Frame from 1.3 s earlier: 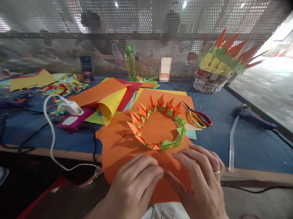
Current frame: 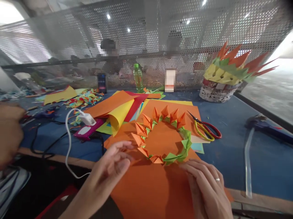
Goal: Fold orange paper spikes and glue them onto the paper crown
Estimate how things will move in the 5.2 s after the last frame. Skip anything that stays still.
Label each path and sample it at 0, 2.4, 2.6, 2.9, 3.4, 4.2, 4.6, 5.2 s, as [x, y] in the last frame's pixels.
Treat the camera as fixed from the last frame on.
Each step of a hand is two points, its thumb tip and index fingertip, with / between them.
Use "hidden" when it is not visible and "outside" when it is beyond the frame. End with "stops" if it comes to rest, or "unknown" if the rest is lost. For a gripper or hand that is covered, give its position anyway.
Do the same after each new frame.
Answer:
small orange paper square: hidden hidden hidden hidden hidden [161, 162] [167, 161] [168, 157]
left hand: [127, 159]/[129, 145] [133, 123]/[139, 124] [127, 130]/[130, 132] [133, 135]/[134, 127] unknown

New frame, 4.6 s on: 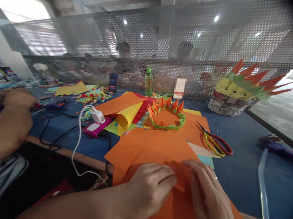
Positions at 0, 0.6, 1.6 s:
small orange paper square: [176, 172] [175, 166] [173, 179]
left hand: [170, 181]/[178, 180] [149, 187]/[156, 160] [172, 183]/[173, 173]
right hand: [190, 178]/[183, 165] [190, 185]/[183, 177] [186, 192]/[182, 180]

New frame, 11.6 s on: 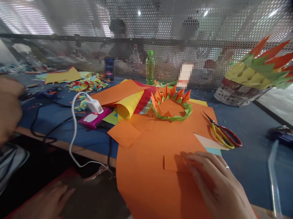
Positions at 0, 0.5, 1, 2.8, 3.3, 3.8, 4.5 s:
small orange paper square: [179, 163] [178, 162] [176, 164] [178, 161] [176, 166] [176, 165] [172, 159]
right hand: [196, 169]/[190, 161] [188, 168]/[185, 157] [195, 171]/[192, 172] [186, 179]/[180, 178] [187, 181]/[181, 177] [186, 181]/[181, 177] [179, 178]/[181, 177]

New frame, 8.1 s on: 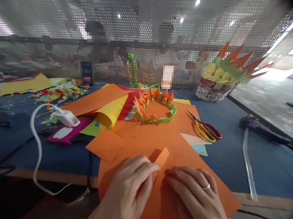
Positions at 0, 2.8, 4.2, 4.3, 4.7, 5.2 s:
small orange paper square: [159, 167] [156, 160] [156, 161] [155, 161] [155, 162] [165, 171]
left hand: [148, 173]/[160, 172] [154, 167]/[153, 160] [148, 189]/[146, 175] [143, 182]/[143, 168] [132, 160]/[148, 155] [142, 179]/[149, 184]

